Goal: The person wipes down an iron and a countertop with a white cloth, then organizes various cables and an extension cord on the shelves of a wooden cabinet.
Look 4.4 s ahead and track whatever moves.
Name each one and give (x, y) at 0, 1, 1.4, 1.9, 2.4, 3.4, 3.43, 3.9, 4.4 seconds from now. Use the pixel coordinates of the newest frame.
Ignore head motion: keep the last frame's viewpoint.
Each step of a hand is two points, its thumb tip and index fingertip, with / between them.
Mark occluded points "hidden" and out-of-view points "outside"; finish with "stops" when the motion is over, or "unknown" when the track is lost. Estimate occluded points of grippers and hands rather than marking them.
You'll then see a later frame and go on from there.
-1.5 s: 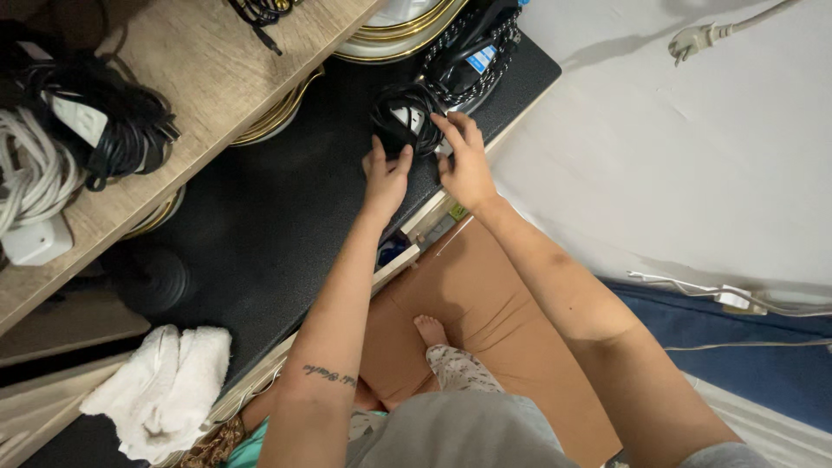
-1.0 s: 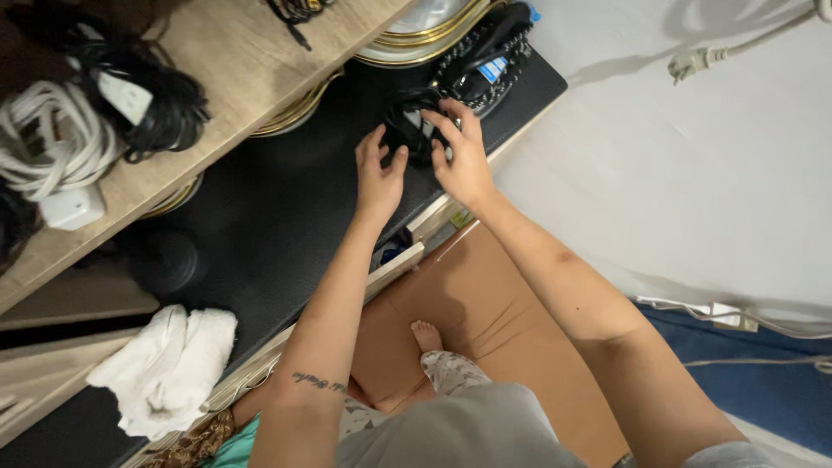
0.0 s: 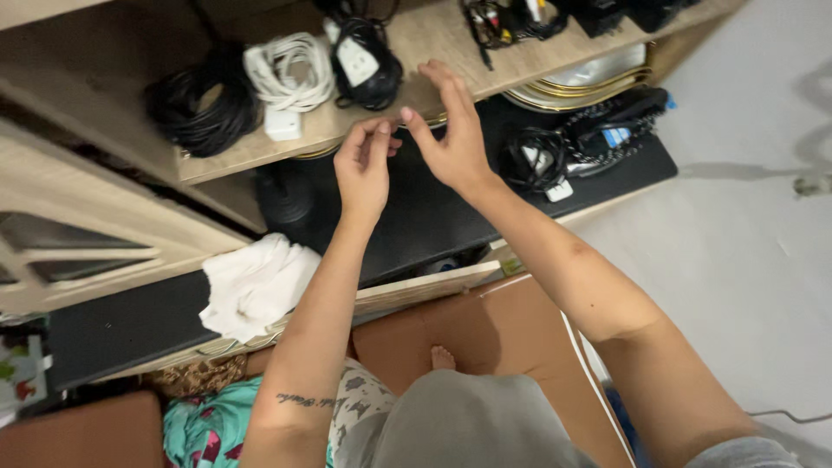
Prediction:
white power strip wrapped in black cord: (360, 60) (402, 66) (449, 96) (539, 132) (540, 171) (517, 183) (517, 183) (516, 184) (516, 175)
left hand: (384, 127)/(391, 122) (365, 121)/(354, 105) (447, 128)/(420, 98) (544, 156)/(521, 125) (537, 180)/(524, 159) (529, 195)/(514, 167) (529, 196)/(513, 167) (531, 202)/(510, 170) (513, 197)/(493, 169)
right hand: (406, 112)/(423, 68) (424, 77)/(435, 40) (501, 123)/(489, 71) (596, 148)/(587, 114) (587, 192)/(590, 157) (547, 212)/(559, 179) (548, 211)/(559, 178) (552, 204)/(556, 178) (564, 189)/(564, 173)

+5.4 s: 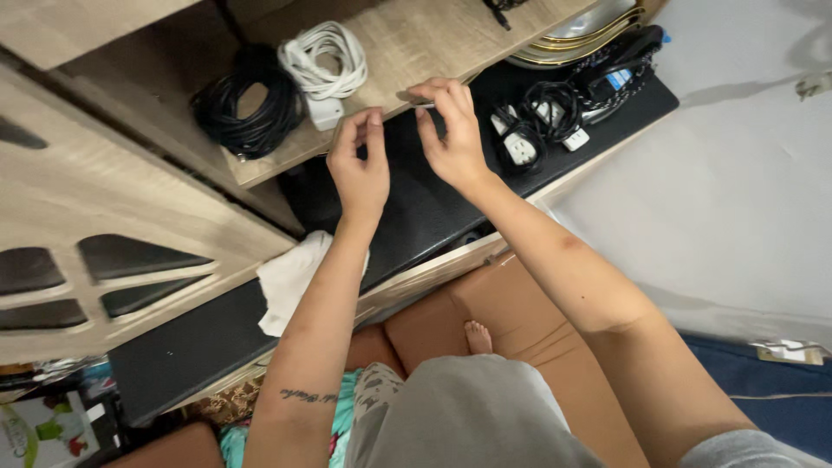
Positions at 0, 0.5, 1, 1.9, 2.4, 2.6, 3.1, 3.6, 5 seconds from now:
black antenna with coiled cable: (248, 108) (248, 108) (248, 108) (255, 91) (278, 93) (284, 98) (299, 97) (352, 109) (487, 165)
coiled white extension cord: (324, 68) (318, 71) (303, 53) (324, 30) stops
left hand: (375, 116)/(377, 113) (283, 136)/(289, 129) (227, 146)/(235, 136) (216, 136)/(201, 109) (233, 138)/(242, 118) (238, 126)/(219, 113) (290, 113)/(212, 89) (276, 129)/(275, 112) (434, 166)/(429, 160)
right hand: (421, 112)/(412, 91) (334, 148)/(315, 135) (311, 148)/(287, 120) (291, 109)/(293, 102) (293, 103)/(306, 112) (308, 109)/(326, 107) (309, 110)/(343, 94) (358, 123)/(388, 103) (518, 162)/(514, 135)

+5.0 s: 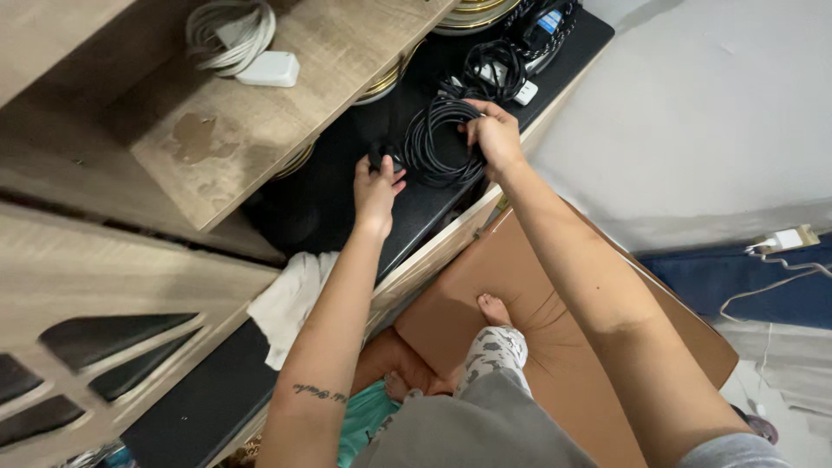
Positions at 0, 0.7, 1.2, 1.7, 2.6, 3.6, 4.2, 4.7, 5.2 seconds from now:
coiled white extension cord: (238, 42) (238, 42) (238, 42) (238, 42) (238, 42) (196, 71) (205, 81) (237, 84) (297, 62)
left hand: (388, 157)/(383, 151) (405, 155)/(394, 148) (398, 157)/(387, 148) (420, 150)/(403, 134) (395, 119)/(399, 108) (172, 167)/(155, 141) (177, 169)/(155, 142) (200, 169)/(175, 139) (205, 168)/(190, 142)
right hand: (472, 130)/(461, 104) (472, 134)/(477, 102) (470, 140)/(463, 108) (462, 134)/(463, 106) (420, 90)/(419, 61) (217, 128)/(177, 47) (208, 114)/(186, 51) (252, 134)/(255, 87) (342, 85)/(331, 80)

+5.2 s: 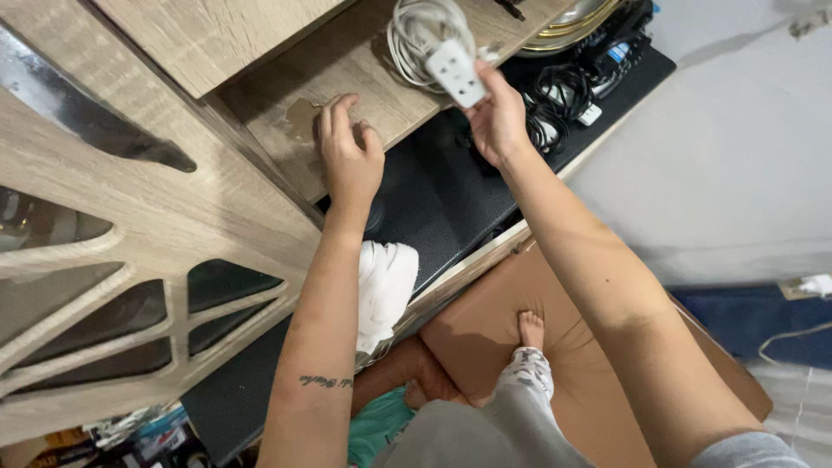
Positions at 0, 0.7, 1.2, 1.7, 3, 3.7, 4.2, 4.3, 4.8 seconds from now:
coiled white extension cord: (434, 48) (491, 86) (504, 144) (500, 173) (511, 174) (512, 158) stops
left hand: (363, 123)/(357, 98) (435, 136)/(440, 116) (496, 159)/(469, 132) (494, 185)/(470, 156) (499, 179)/(497, 151) (506, 157)/(511, 130) (551, 104)/(559, 76) (564, 93)/(572, 64) (613, 35)/(626, 2)
right hand: (486, 67)/(470, 64) (554, 105)/(526, 100) (569, 145)/(545, 145) (553, 161)/(538, 174) (555, 171)/(560, 161) (564, 149)/(565, 139) (604, 100)/(603, 91) (613, 88)/(614, 78) (660, 31)/(662, 19)

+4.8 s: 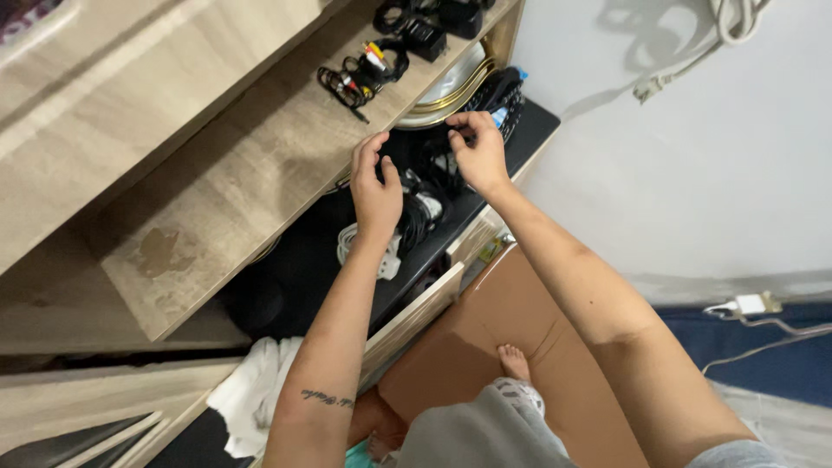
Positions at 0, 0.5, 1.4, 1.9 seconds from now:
left hand: (386, 158)/(385, 132) (410, 119)/(401, 91) (436, 101)/(395, 42) (437, 107)/(400, 44)
right hand: (452, 134)/(451, 123) (475, 86)/(475, 73) outside outside

